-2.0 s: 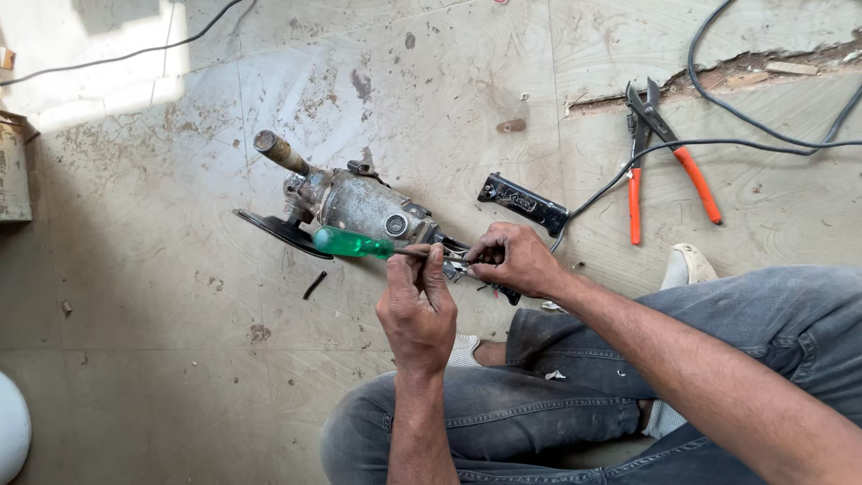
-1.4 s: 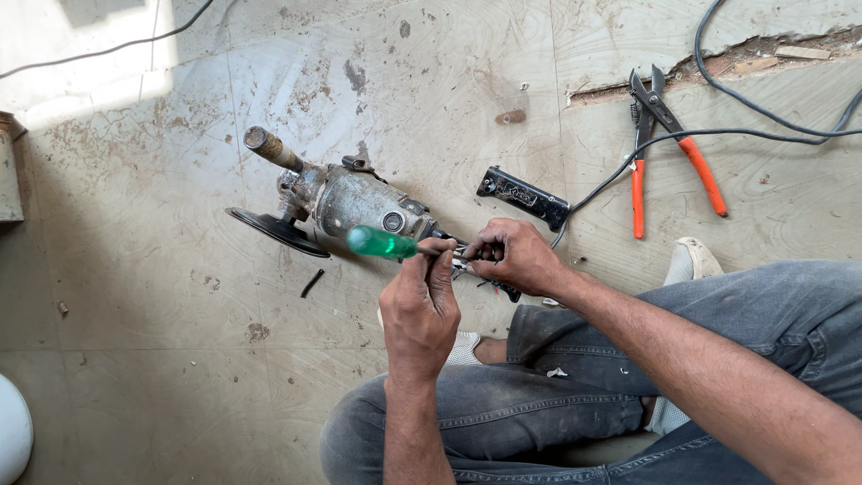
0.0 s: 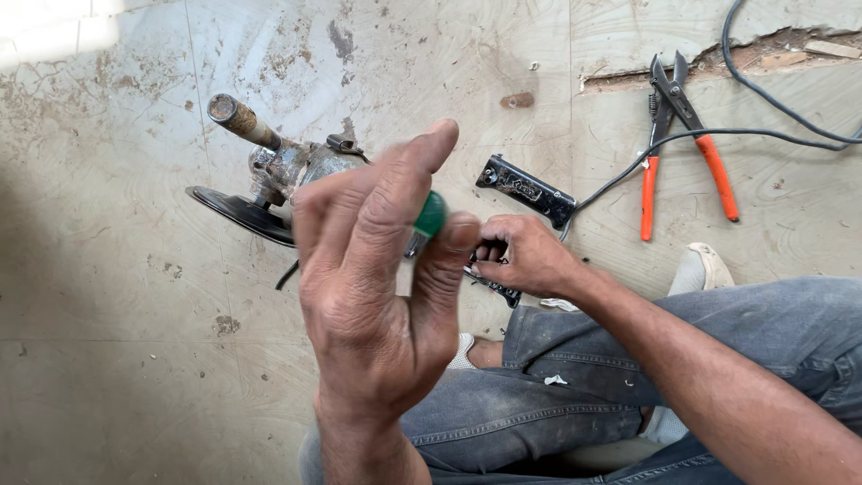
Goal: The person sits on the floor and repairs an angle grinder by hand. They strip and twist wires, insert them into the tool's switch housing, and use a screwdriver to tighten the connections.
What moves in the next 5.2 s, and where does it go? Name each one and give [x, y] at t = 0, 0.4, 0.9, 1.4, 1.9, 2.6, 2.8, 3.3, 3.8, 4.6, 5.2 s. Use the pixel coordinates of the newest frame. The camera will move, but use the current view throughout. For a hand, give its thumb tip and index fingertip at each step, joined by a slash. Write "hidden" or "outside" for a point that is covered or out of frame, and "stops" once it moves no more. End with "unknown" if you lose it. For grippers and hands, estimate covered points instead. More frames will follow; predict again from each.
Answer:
green-handled screwdriver: [428, 220] [455, 222] [424, 228] [357, 252] [320, 275] hidden hidden hidden [379, 251] [330, 242] [319, 238]
left hand: [478, 219]/[443, 149] [476, 215]/[462, 161] [454, 215]/[435, 171] [319, 231]/[277, 198] [294, 257]/[249, 222] [356, 244]/[290, 199] [359, 248]/[292, 191] [403, 216]/[344, 167] [419, 245]/[355, 188] [314, 213]/[262, 171] [284, 208]/[238, 175]
right hand: [476, 267]/[474, 254] [472, 258]/[464, 244] [472, 252]/[471, 239] [475, 264]/[471, 254] [491, 256]/[488, 246] [498, 238]/[508, 229] [506, 227]/[512, 208] [495, 247]/[493, 240] [486, 248]/[494, 228] [491, 255]/[485, 245] [488, 254]/[484, 243]

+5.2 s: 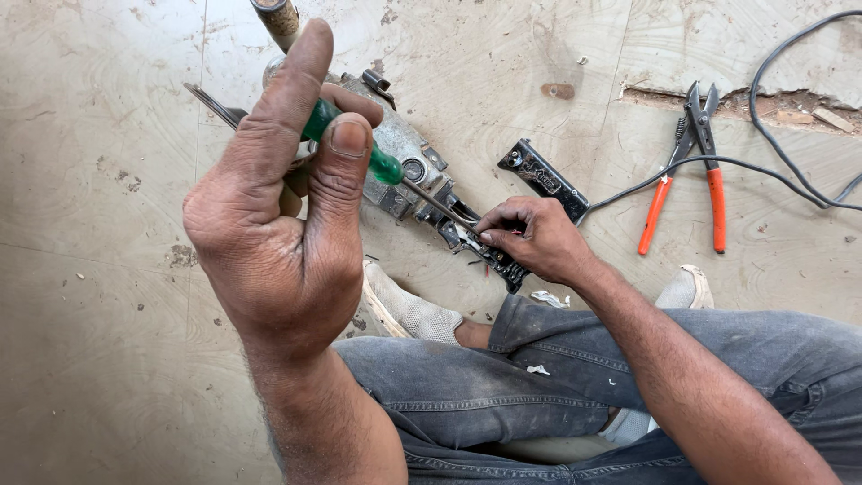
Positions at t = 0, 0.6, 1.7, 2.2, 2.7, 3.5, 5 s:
green-handled screwdriver: [387, 168] [483, 191] [424, 198] [439, 201] [485, 220] [467, 203] [477, 230]
left hand: [357, 124]/[319, 69] [543, 172]/[524, 82] [416, 180]/[379, 181] [429, 177]/[410, 182] [467, 182]/[461, 190] [470, 186]/[478, 171] [462, 220]/[447, 148]
right hand: [484, 240]/[481, 229] [475, 235]/[472, 224] [434, 214]/[423, 211] [427, 212]/[415, 207] [421, 212]/[428, 203] [418, 212]/[426, 207] [418, 213]/[428, 210]

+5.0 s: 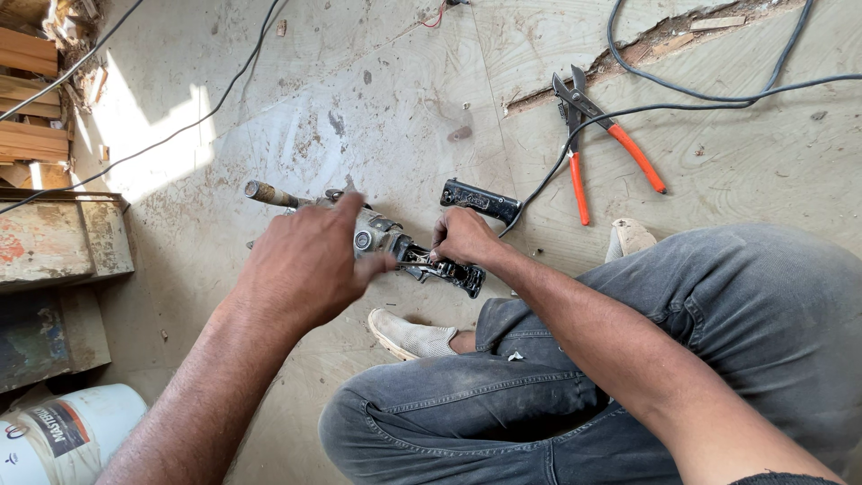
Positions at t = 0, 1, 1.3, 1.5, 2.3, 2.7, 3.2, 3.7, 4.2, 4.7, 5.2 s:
green-handled screwdriver: [401, 263] [363, 262] [364, 263] [378, 267] [368, 273] [389, 269] [378, 271] [365, 277] [368, 279] [363, 280] [361, 288]
left hand: [381, 262]/[357, 220] [387, 257]/[370, 228] [370, 258]/[370, 223] [352, 269]/[347, 266] [352, 275]/[321, 295] [366, 284]/[343, 279] [358, 289]/[336, 282] [334, 300]/[312, 296] [337, 296]/[315, 308] [334, 288]/[323, 304] [344, 283]/[326, 302]

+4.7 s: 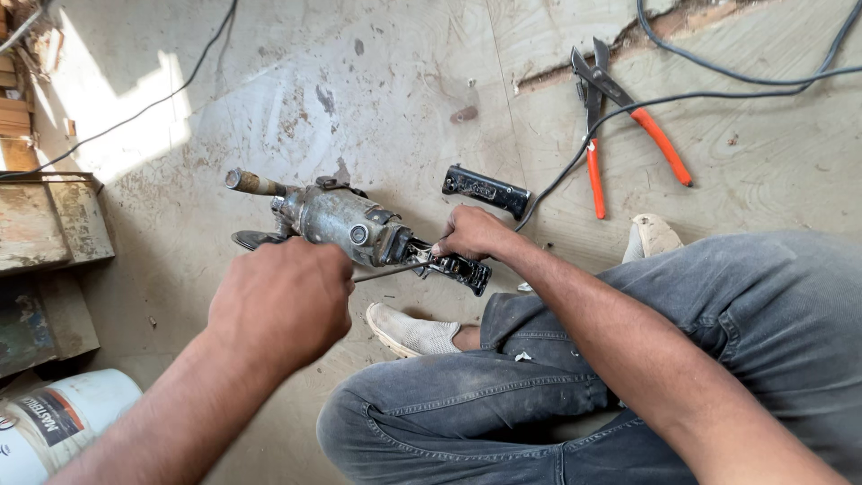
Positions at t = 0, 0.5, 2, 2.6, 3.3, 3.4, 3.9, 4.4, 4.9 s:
green-handled screwdriver: [361, 278] [359, 285] [344, 297] [342, 294] [345, 297] [349, 297] [339, 313] [329, 328] [369, 349]
left hand: [330, 288]/[319, 304] [340, 281]/[321, 301] [321, 315]/[311, 325] [321, 309]/[303, 327] [325, 310]/[309, 326] [329, 309]/[313, 329] [433, 328]/[426, 321] [307, 366]/[300, 356] [358, 414]/[355, 405]
right hand: [435, 254]/[450, 248] [434, 254]/[449, 249] [440, 250]/[457, 246] [439, 250]/[458, 246] [440, 251]/[456, 245] [439, 251]/[456, 246] [442, 249]/[453, 244] [440, 247]/[454, 245] [464, 257]/[471, 248]

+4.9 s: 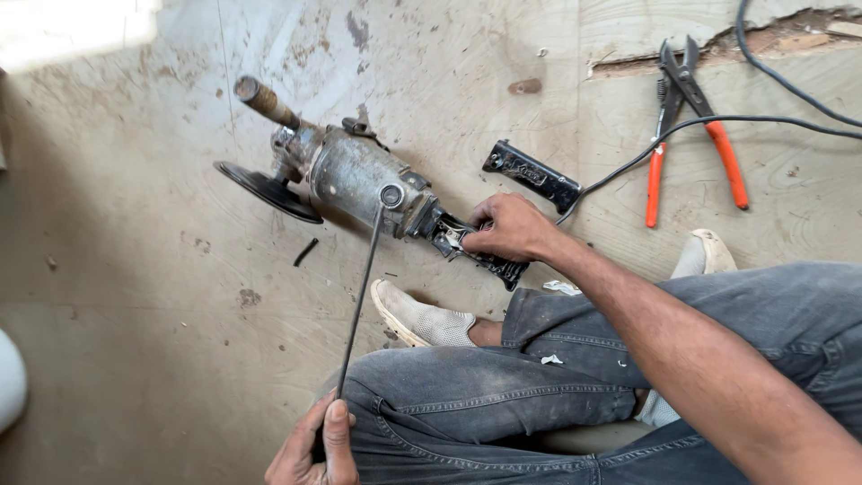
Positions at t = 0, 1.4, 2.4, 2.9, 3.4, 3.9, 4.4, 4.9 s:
green-handled screwdriver: [353, 330] [196, 339] [196, 337] [199, 338] [249, 399] [336, 336] stops
left hand: [333, 403]/[328, 392] [371, 418]/[360, 401] [375, 416]/[360, 401] [366, 413]/[353, 400] [313, 411]/[329, 400] [393, 409]/[388, 399] [408, 405]/[397, 408] [403, 403]/[389, 408]
right hand: [471, 246]/[475, 237] [518, 229]/[521, 227] [520, 226]/[520, 225] [518, 230]/[521, 221] [525, 206]/[524, 203] [523, 226]/[515, 215] [518, 228]/[504, 219] [508, 231]/[502, 222]

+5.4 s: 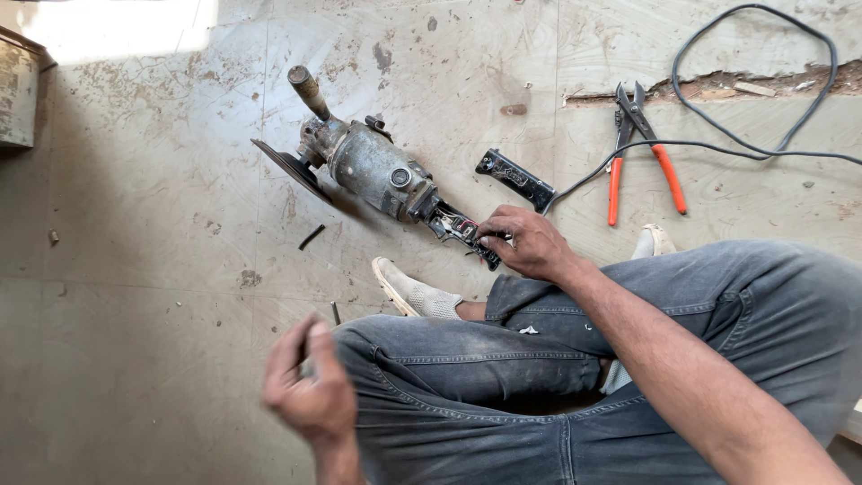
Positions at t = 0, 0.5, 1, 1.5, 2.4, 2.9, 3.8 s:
black power cord: [671, 141] [698, 142] [708, 145] [699, 146] [676, 145] [673, 145] [674, 137]
left hand: [321, 334]/[316, 322] [468, 247]/[458, 256] [463, 245]/[457, 260] [464, 248]/[460, 259] [445, 276]/[450, 290] [434, 263]/[427, 252] [472, 229]/[472, 232]

